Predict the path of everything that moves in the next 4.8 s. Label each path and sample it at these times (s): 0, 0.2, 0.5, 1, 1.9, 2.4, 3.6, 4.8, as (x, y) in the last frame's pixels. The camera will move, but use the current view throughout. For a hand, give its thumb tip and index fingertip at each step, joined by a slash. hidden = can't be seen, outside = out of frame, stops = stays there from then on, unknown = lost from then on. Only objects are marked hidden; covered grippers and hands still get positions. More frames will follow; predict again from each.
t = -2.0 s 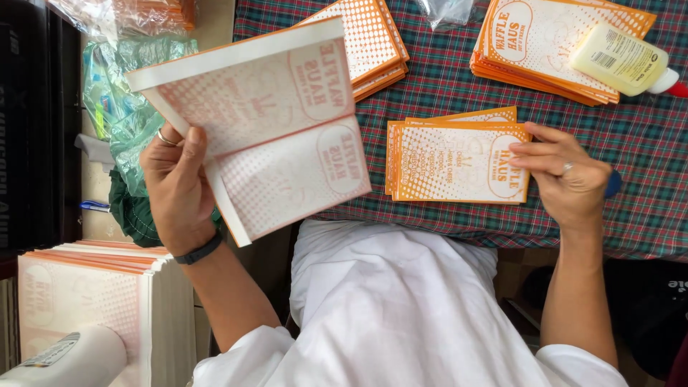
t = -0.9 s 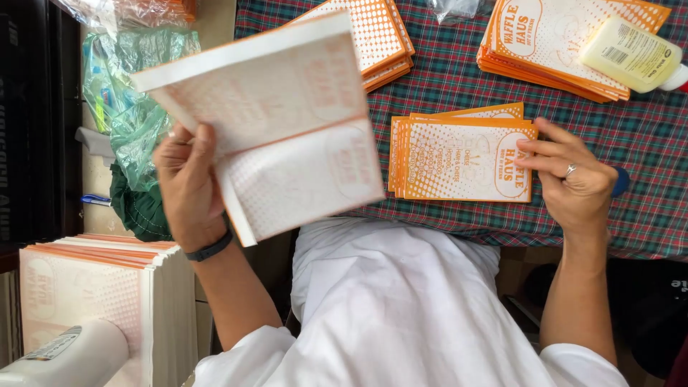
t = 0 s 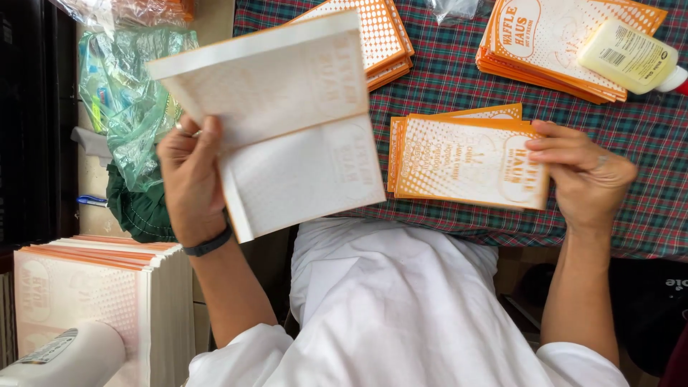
bunch of folded orange and white paper wrappers: (282, 129) (327, 146) (462, 162) (461, 161) (458, 158) (458, 158) hidden hidden
bunch of folded orange and white paper wrappers: (376, 34) (376, 34) (376, 34) (376, 34) (324, 37) (407, 2) (434, 162) (444, 146)
left hand: (216, 121)/(222, 108) (249, 122)/(243, 133) (402, 139)/(411, 137) (412, 140)/(451, 120) (391, 61)/(391, 23) outside (364, 153)/(369, 147) (365, 128)/(375, 113)
right hand: (533, 149)/(535, 156) (528, 146)/(520, 159) (528, 154)/(554, 142) (521, 151)/(513, 132) (461, 184)/(488, 119) (483, 168)/(457, 154) (501, 147)/(520, 134) (506, 152)/(536, 124)

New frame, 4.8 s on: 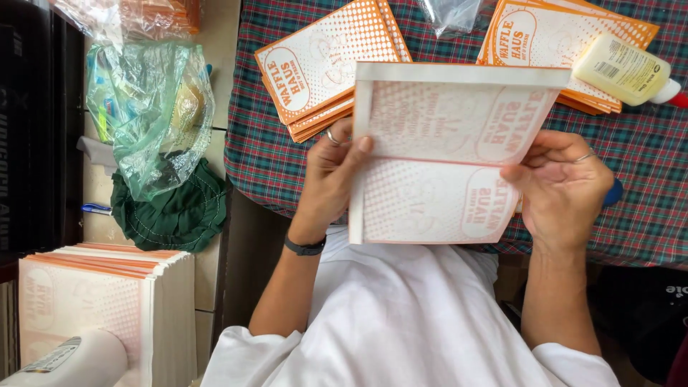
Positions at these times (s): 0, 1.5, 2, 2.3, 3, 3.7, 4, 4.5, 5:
bunch of folded orange and white paper wrappers: (443, 159) (451, 177) (355, 156) (277, 115) (479, 163) (458, 180) hidden hidden hidden
bunch of folded orange and white paper wrappers: (323, 58) (323, 58) (323, 58) (323, 58) (323, 58) (357, 58) (432, 133) (459, 206) (461, 187)
folded Waffle Haus paper wrapper: hidden hidden (488, 159) (457, 158) hidden hidden hidden hidden hidden
left hand: (367, 142)/(376, 127) (376, 152)/(383, 146) (306, 135)/(306, 132) (211, 128)/(210, 123) (326, 93)/(327, 76) (319, 74)/(325, 63) (383, 148)/(366, 157) (395, 173)/(412, 128) (397, 147)/(367, 172)
right hand: (503, 164)/(532, 137) (515, 173)/(543, 146) (556, 153)/(577, 141) (539, 167)/(501, 169) (551, 153)/(555, 160) (479, 161)/(482, 157) (499, 162)/(511, 128) (496, 182)/(502, 159) (550, 155)/(524, 158)

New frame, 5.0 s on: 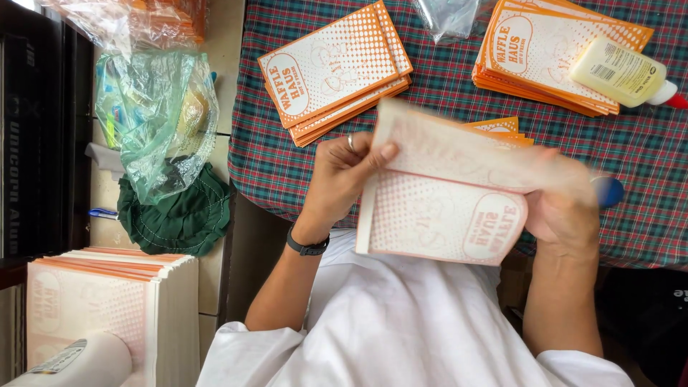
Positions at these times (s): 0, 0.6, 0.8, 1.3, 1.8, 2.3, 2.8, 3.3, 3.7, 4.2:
bunch of folded orange and white paper wrappers: (457, 185) (450, 176) (448, 174) (299, 138) (449, 179) (295, 134) (449, 178) (322, 138) (423, 172) (369, 161)
left hand: (393, 148)/(365, 173) (386, 148)/(382, 160) (378, 146)/(370, 161) (231, 128)/(231, 132) (383, 151)/(385, 134) (223, 130)/(211, 121) (383, 153)/(385, 142) (260, 129)/(253, 118) (344, 145)/(341, 129) (347, 144)/(348, 130)
right hand: (545, 154)/(520, 157) (512, 161)/(533, 152) (515, 164)/(536, 144) (530, 150)/(510, 165) (522, 167)/(550, 149) (524, 163)/(510, 176) (525, 169)/(555, 159) (563, 163)/(559, 164) (529, 170)/(542, 152) (538, 157)/(562, 153)

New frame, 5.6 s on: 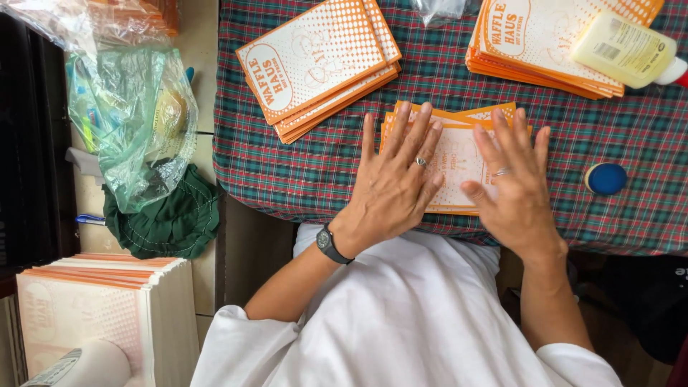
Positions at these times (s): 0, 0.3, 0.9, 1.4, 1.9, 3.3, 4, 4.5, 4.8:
bunch of folded orange and white paper wrappers: (312, 59) (312, 59) (310, 47) (390, 17) (416, 179) (419, 178) (270, 137) (435, 177) (403, 176)
left hand: (442, 174)/(441, 123) (438, 180)/(428, 122) (384, 68)/(372, 11) (297, 31)/outside (250, 217)/(345, 98) (351, 147)/(356, 156) (201, 134)/(212, 139) (366, 147)/(372, 156) (356, 144)/(361, 156)
right hand: (461, 186)/(476, 128) (442, 183)/(465, 124) (463, 194)/(483, 126) (463, 197)/(430, 169) (513, 161)/(533, 136) (524, 181)/(535, 135) (522, 154)/(520, 165) (501, 163)/(533, 151) (527, 155)/(550, 147)

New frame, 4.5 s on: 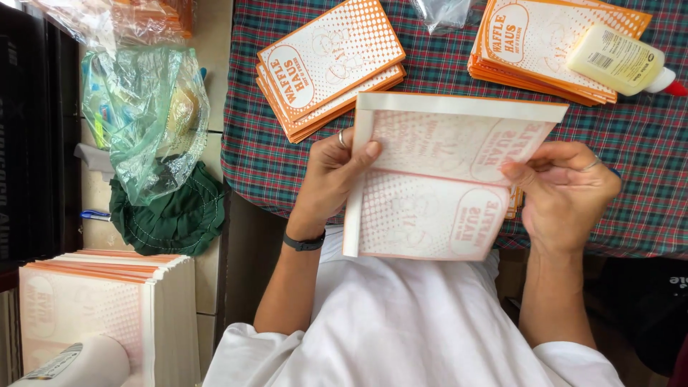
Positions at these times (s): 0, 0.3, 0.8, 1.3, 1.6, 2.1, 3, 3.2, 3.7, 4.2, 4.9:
bunch of folded orange and white paper wrappers: (441, 176) (410, 175) (334, 154) (447, 182) (316, 143) (432, 178) (335, 150) (445, 170) (455, 161) (451, 166) (451, 166)
left hand: (376, 146)/(381, 155) (366, 143)/(370, 155) (262, 134)/(263, 146) (374, 147)/(368, 167) (250, 130)/(245, 154) (363, 148)/(370, 153) (258, 127)/(268, 129) (377, 137)/(379, 150) (386, 139)/(419, 133) (443, 174)/(430, 118) (409, 84)/(402, 32)
right hand: (502, 164)/(532, 153) (526, 158)/(547, 151) (518, 155)/(507, 167) (515, 165)/(540, 142) (557, 154)/(557, 165) (492, 174)/(522, 145) (527, 151)/(515, 154) (514, 182)/(538, 141) (528, 155)/(521, 158) (449, 183)/(470, 129) (448, 194)/(476, 130)

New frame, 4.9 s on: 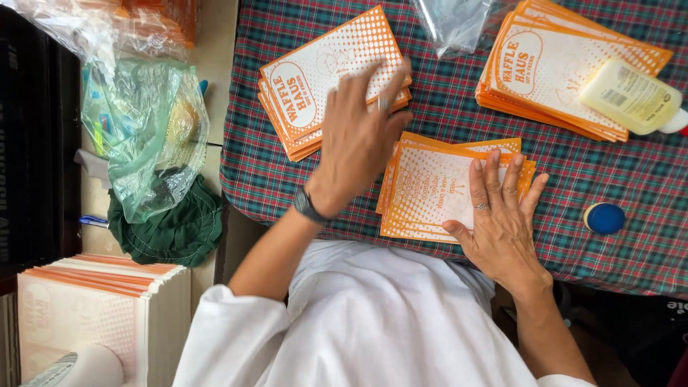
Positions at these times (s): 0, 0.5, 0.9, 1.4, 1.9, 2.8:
bunch of folded orange and white paper wrappers: (328, 70) (323, 84) (413, 90) (440, 203) (444, 202) (433, 215)
left hand: (411, 111)/(406, 64) (390, 95)/(387, 55) (349, 91)/(393, 76) (325, 225)/(353, 163) (372, 172)/(387, 159) (352, 176)/(361, 172)
right hand: (445, 225)/(477, 163) (451, 238)/(469, 172) (472, 228)/(451, 191) (485, 182)/(537, 143) (506, 189)/(529, 174) (533, 231)/(555, 177)

